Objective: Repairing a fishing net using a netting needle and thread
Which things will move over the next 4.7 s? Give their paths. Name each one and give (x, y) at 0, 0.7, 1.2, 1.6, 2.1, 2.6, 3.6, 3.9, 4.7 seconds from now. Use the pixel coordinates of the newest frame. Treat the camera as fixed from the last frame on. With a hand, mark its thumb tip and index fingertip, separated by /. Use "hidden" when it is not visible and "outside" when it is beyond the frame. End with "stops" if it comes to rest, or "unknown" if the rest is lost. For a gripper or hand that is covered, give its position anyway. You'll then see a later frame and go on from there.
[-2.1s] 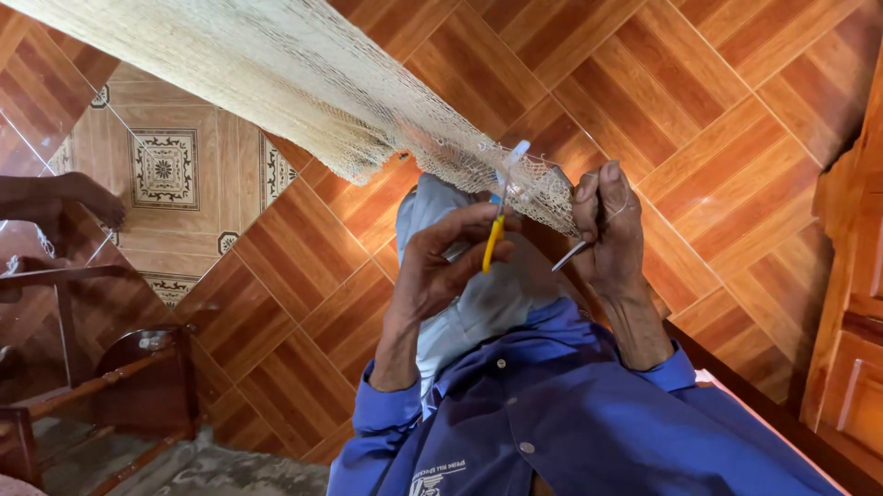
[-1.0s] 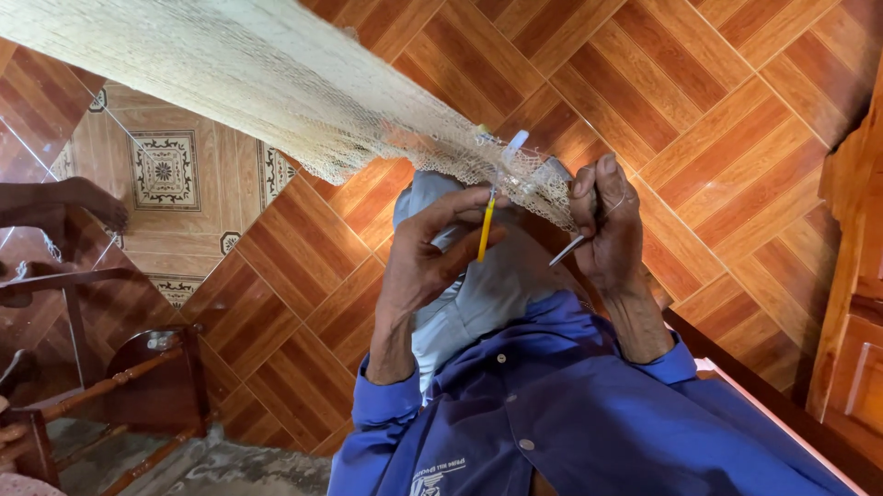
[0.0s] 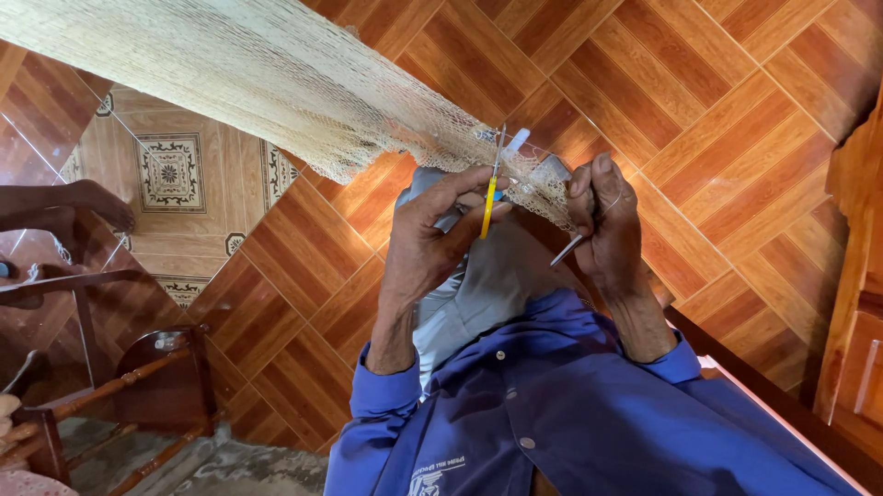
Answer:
cream fishing net: (331, 94) (324, 90) (311, 95) (319, 105) (377, 124) (368, 118) (382, 133) (376, 127) (358, 145)
yellow-handled scissors: (493, 190) (498, 188) (497, 198) (507, 298) hidden hidden (499, 300) stops
slim netting needle: (570, 248) (570, 251) (572, 247) (561, 229) (534, 239) (522, 219) hidden hidden hidden
left hand: (502, 210)/(498, 168) (502, 207)/(499, 171) (496, 211)/(500, 187) (495, 314)/(507, 295) (498, 259)/(501, 244) (529, 236)/(521, 206) (498, 249)/(499, 224) (387, 238)/(385, 246) (466, 238)/(462, 255)
right hand: (606, 161)/(572, 189) (608, 165)/(572, 192) (615, 160)/(579, 190) (601, 146)/(569, 168) (566, 181)/(557, 195) (559, 171)/(541, 192) (558, 171)/(542, 184) (554, 162)/(536, 171) (466, 163)/(442, 193)

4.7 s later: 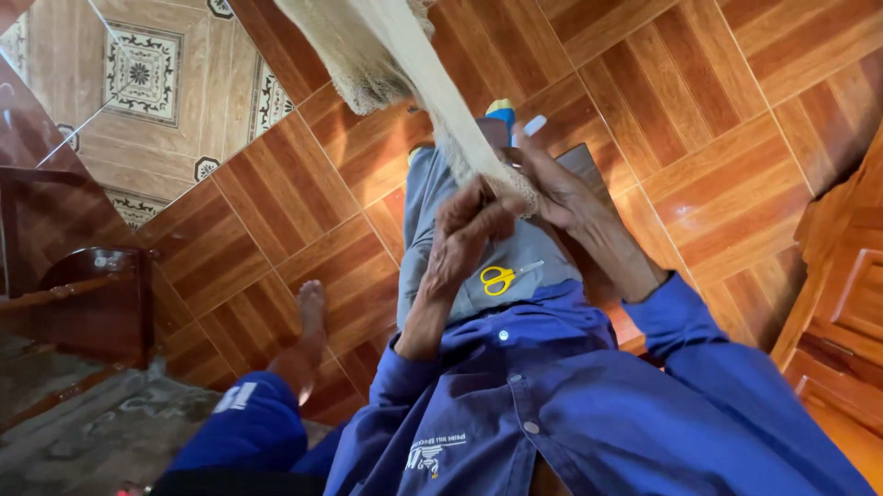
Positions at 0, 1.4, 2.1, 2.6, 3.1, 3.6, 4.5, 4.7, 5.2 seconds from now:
cream fishing net: (414, 76) (386, 133) (390, 144) (395, 138) (400, 141) (407, 146) (346, 129) (328, 128) (331, 155)
slim netting needle: hidden hidden (323, 271) (323, 260) (337, 262) (331, 232) hidden hidden (307, 335)
left hand: (521, 201)/(509, 219) (367, 264)/(369, 272) (308, 243)/(306, 251) (304, 238)/(301, 247) (321, 227)/(317, 242) (334, 201)/(335, 210) (355, 271)/(358, 287) (327, 301)/(333, 313) (334, 326)/(339, 328)
right hand: (516, 126)/(477, 154) (506, 147)/(502, 173) (562, 117)/(531, 106) (581, 117)/(552, 93) (579, 124)/(547, 111) (579, 140)/(549, 139) (427, 202)/(414, 212) (443, 163)/(427, 173) (421, 160)/(412, 171)

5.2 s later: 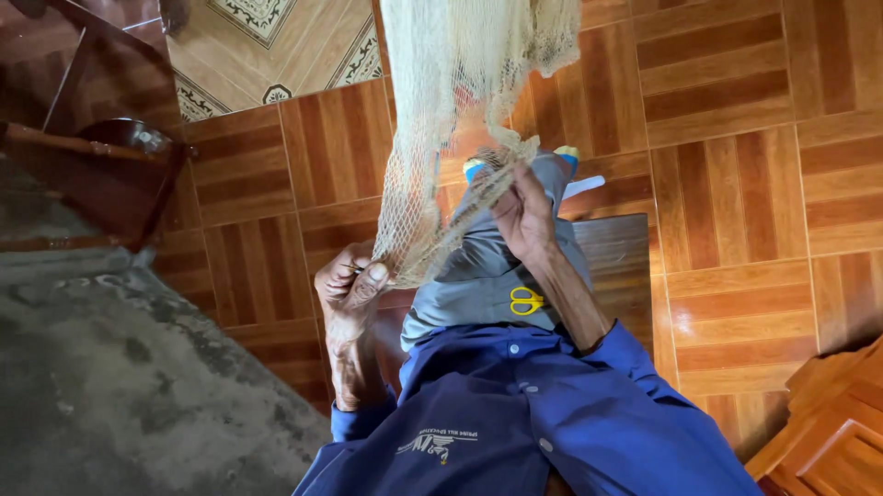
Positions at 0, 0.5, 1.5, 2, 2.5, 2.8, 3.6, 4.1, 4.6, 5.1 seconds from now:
cream fishing net: (448, 117) (518, 129) (597, 88) (615, 91) (599, 108) (590, 117) (637, 127) (635, 126) (613, 129) (616, 118)
yellow-handled scissors: (530, 300) (530, 300) (537, 298) (531, 298) (531, 298) (525, 309) (516, 310) (521, 296) (539, 273) (559, 265)
slim netting needle: (355, 267) (407, 273) (470, 280) (463, 271) (469, 275) hidden hidden hidden (502, 275) (513, 272)
left hand: (383, 270)/(383, 274) (435, 256)/(429, 261) (527, 305)/(536, 294) (521, 295)/(525, 295) (520, 298)/(524, 296) (525, 317)/(528, 308) (520, 335)/(538, 314) (533, 318)/(546, 291) (552, 295)/(559, 259) (572, 286)/(586, 258)
right hand: (519, 157)/(505, 164) (644, 177)/(612, 166) (692, 144)/(676, 135) (743, 176)/(674, 137) (669, 154)/(715, 155) (665, 169)/(652, 163) (698, 182)/(719, 189) (698, 176)/(680, 179) (685, 204)/(685, 209) (688, 190)/(731, 169)

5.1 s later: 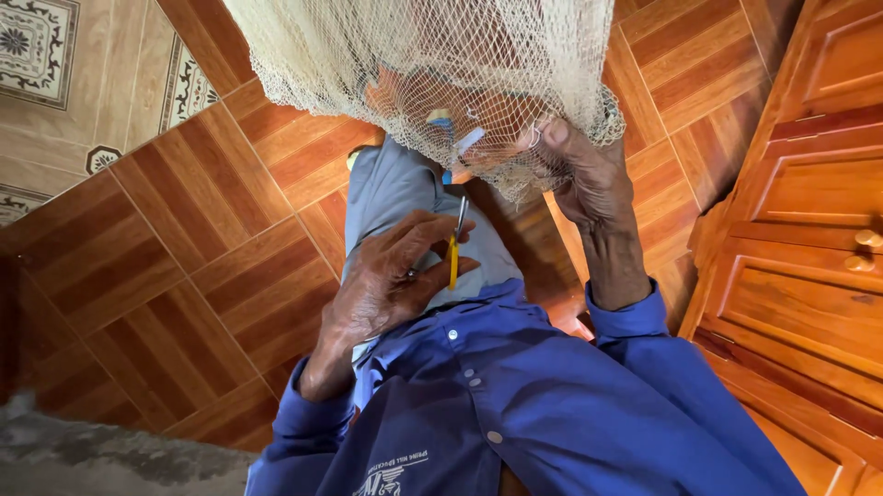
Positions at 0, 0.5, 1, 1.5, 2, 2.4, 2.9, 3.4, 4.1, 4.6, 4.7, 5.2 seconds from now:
cream fishing net: (455, 76) (462, 71) (460, 67) (453, 68) (447, 68) (448, 69) (456, 67) (453, 70) (445, 71) (458, 76) (458, 76) (473, 81)
yellow-handled scissors: (455, 245) (467, 205) (463, 181) (459, 178) (459, 175) (459, 174) (462, 174) (465, 173) (464, 176) (472, 176) stops
slim netting needle: (408, 274) (390, 236) (377, 213) (370, 209) (373, 206) (373, 201) (375, 199) (385, 201) (385, 209) (393, 207) stops
left hand: (470, 264)/(471, 233) (448, 215)/(471, 183) (422, 189)/(465, 154) (420, 185)/(452, 146) (427, 182)/(453, 148) (421, 179)/(453, 146) (426, 180)/(460, 145) (417, 176)/(463, 137) (442, 198)/(465, 148) (437, 189)/(474, 147) stops
right hand: (544, 126)/(575, 91) (541, 131)/(554, 96) (530, 129)/(543, 117) (525, 127)/(543, 124) (520, 128)/(531, 125) (518, 127)/(536, 130) (519, 126)/(541, 114) (524, 124)/(546, 118) (521, 126)/(545, 115) (525, 125)/(545, 93) stops

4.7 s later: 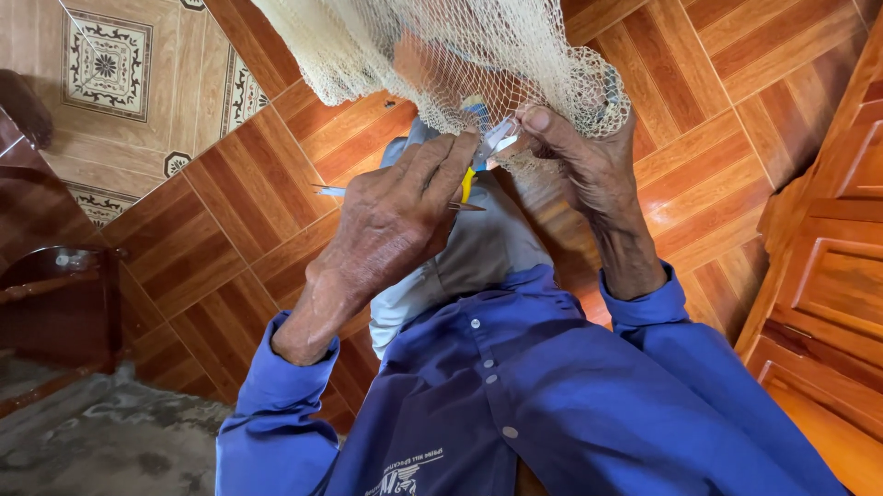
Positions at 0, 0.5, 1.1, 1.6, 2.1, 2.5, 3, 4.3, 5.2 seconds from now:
cream fishing net: (455, 66) (471, 69) (459, 72) (459, 75) (466, 65) (485, 53) (471, 52) (359, 35) (353, 66)
yellow-handled scissors: (475, 165) (476, 165) (478, 167) (481, 167) (436, 176) (416, 212) (426, 220) (468, 262) (468, 262)
left hand: (438, 179)/(471, 135) (433, 177)/(473, 142) (455, 180)/(477, 139) (439, 183)/(479, 145) (433, 194)/(445, 158) (438, 233)/(434, 191) (445, 237)/(443, 203) (454, 215)/(459, 205) (399, 252)/(405, 251)
right hand: (529, 111)/(548, 73) (533, 110)/(547, 80) (531, 111)/(540, 96) (530, 110)/(550, 92) (554, 92)/(624, 93) (623, 37)/(602, 16) (626, 58)/(633, 29) (494, 132)/(485, 136) (430, 132)/(413, 147)

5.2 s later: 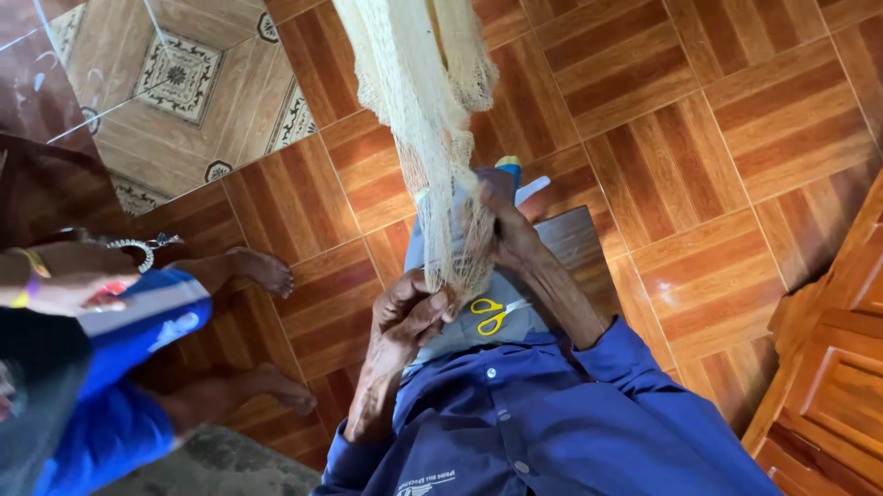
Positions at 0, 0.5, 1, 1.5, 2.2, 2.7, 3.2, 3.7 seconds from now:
cream fishing net: (430, 124) (403, 152) (434, 120) (441, 158) (379, 159) (449, 151) (450, 123) (448, 104)
slim netting needle: hidden hidden hidden (436, 357) (301, 318) (344, 258) (352, 257) (456, 267)
left hand: (442, 297)/(447, 297) (362, 336)/(359, 333) (434, 256)/(464, 251) (397, 294)/(405, 306) (217, 295)/(237, 305) (286, 215)/(297, 220) (308, 200)/(335, 208) (471, 235)/(468, 246)
right hand: (483, 190)/(464, 201) (493, 161)/(478, 164) (521, 238)/(506, 214) (528, 192)/(507, 173) (601, 172)/(569, 148) (643, 226)/(628, 212) (625, 231)/(617, 220) (566, 224)/(543, 212)

